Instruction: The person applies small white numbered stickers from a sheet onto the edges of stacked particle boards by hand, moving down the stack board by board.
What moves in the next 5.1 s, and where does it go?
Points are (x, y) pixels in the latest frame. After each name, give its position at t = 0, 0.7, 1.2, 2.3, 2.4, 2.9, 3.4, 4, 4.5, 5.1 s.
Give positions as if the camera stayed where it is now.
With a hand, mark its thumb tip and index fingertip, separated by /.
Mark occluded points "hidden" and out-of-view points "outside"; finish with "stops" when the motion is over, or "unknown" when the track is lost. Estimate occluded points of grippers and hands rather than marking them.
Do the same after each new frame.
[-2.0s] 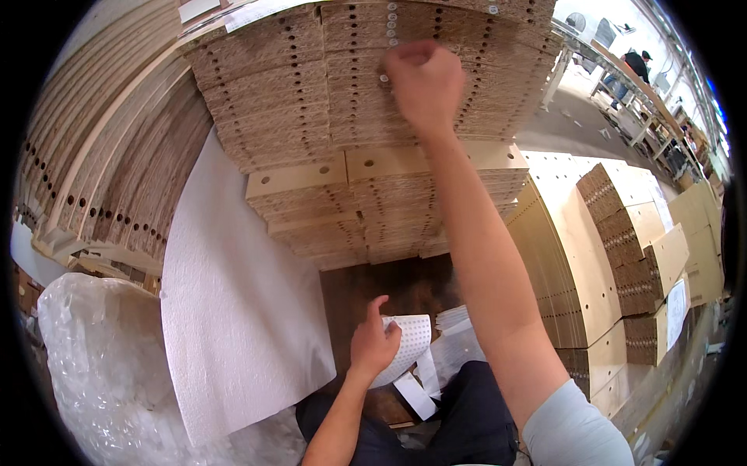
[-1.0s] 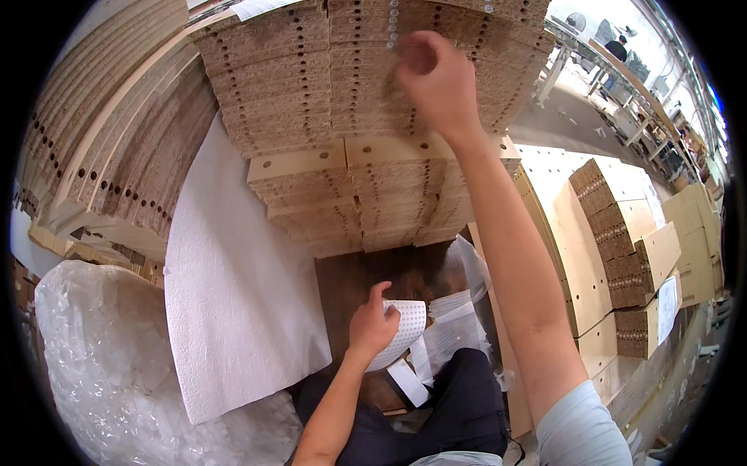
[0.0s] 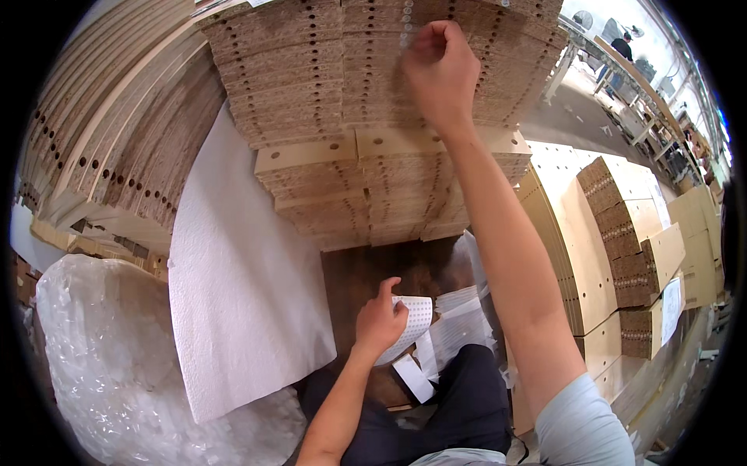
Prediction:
left hand: (400, 305)/(395, 279) (402, 306)/(397, 281) (402, 307)/(398, 282) (402, 307)/(398, 282) (402, 307)/(398, 282) (403, 308)/(399, 282) (384, 288)/(376, 264) (388, 294)/(380, 258) (390, 295)/(379, 258) (385, 303)/(382, 264)
right hand: (411, 53)/(422, 39) (406, 51)/(417, 37) (407, 51)/(423, 39) (407, 61)/(417, 45) (406, 62)/(415, 46) (413, 60)/(436, 51) (413, 257)/(406, 241) (399, 293)/(395, 284) stops

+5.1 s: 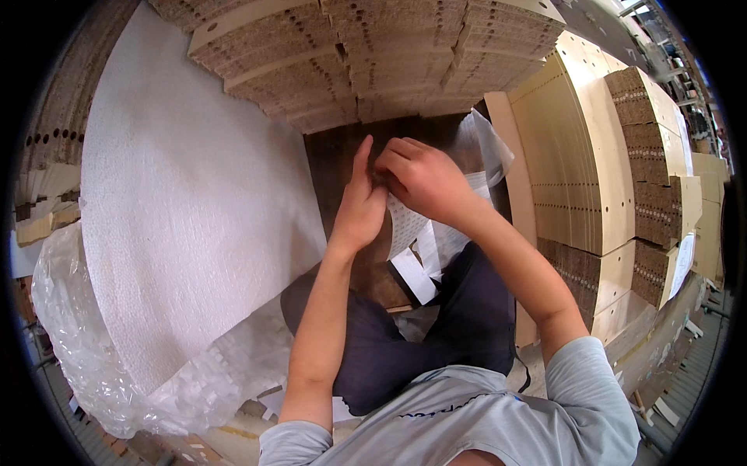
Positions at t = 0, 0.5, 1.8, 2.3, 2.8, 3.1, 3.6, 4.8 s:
white sheet of numbered stickers: (404, 224) (406, 194) (409, 193) stops
left hand: (376, 189)/(370, 141) (371, 189)/(361, 146) (388, 198)/(376, 150) (388, 199)/(379, 152) (389, 202)/(378, 153) (388, 202)/(378, 153) (388, 202)/(379, 152) (392, 202)/(384, 154)
right hand: (390, 181)/(387, 171) (401, 135)/(402, 130) outside outside outside outside outside outside

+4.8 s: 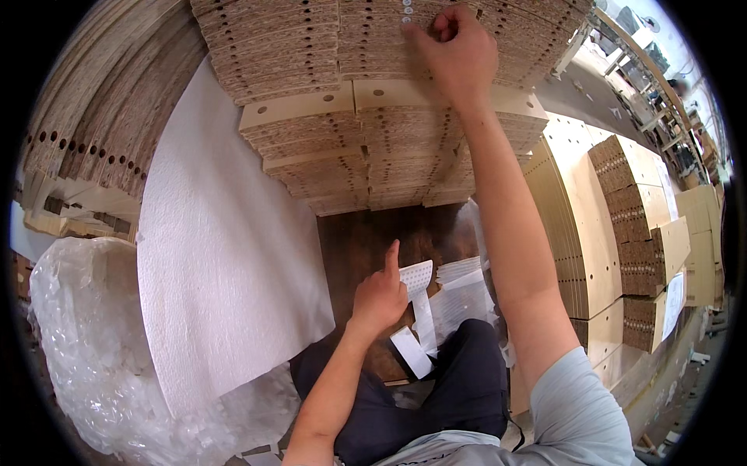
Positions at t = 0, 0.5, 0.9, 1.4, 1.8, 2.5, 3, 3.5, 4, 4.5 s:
white sheet of numbered stickers: (416, 280) (407, 266) (415, 286) (417, 306) (414, 305) (412, 294) stops
left hand: (397, 285)/(393, 242) (378, 246)/(378, 244) (394, 262)/(388, 267) (406, 273)/(401, 271) (401, 270)/(398, 268) (393, 261)/(390, 260) (402, 257)/(395, 256) (403, 260)/(397, 258) stops
right hand: (422, 30)/(439, 33) (427, 246)/(432, 223) (437, 268)/(440, 260) (435, 276)/(440, 280) (438, 268)/(434, 254) (431, 230)/(433, 223) (405, 44)/(410, 43) (411, 43)/(429, 38) (407, 46)/(419, 39) (411, 48)/(429, 42)

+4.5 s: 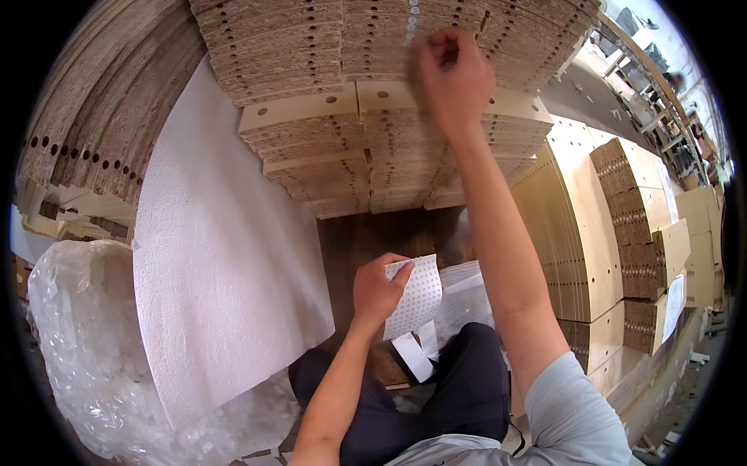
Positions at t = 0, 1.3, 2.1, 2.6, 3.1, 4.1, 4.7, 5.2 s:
left hand: (409, 265)/(404, 263) (395, 261)/(393, 258) (389, 262)/(386, 260) (393, 261)/(388, 260) stops
right hand: (415, 49)/(434, 43) (421, 124)/(430, 113) (407, 263)/(409, 257) (413, 117)/(416, 111) (410, 84)/(410, 82) (411, 78)/(425, 72) (412, 67)/(417, 56) (407, 67)/(419, 63)

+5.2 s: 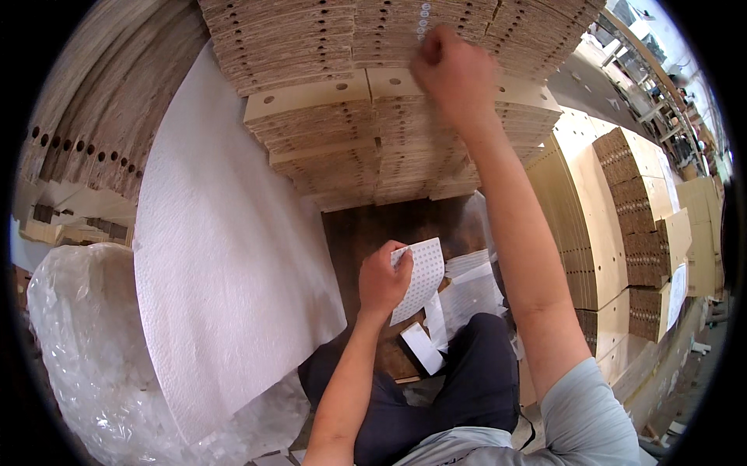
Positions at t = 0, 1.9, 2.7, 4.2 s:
left hand: (408, 253)/(402, 252) (395, 249)/(398, 247) (390, 251)/(393, 249) (394, 252)/(389, 243)
right hand: (417, 55)/(430, 51) (422, 241)/(420, 233) (433, 93)/(436, 87) unknown

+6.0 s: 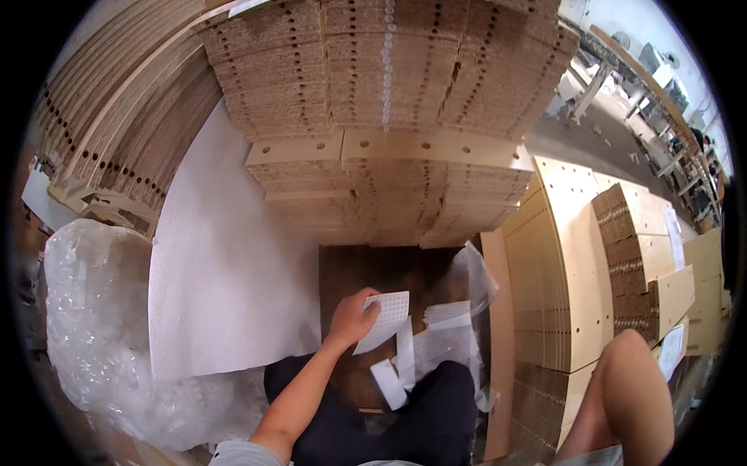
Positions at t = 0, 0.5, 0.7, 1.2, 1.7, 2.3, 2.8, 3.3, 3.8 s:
white sheet of numbered stickers: (385, 319) (403, 312) (405, 318) (408, 310) (417, 312) (412, 312) (397, 291) stops
left hand: (377, 303)/(376, 295) (386, 294)/(386, 289) (397, 280)/(397, 278) (397, 270)/(400, 267) (385, 273)/(397, 268) (376, 269)/(390, 267) (364, 267)/(375, 271) stops

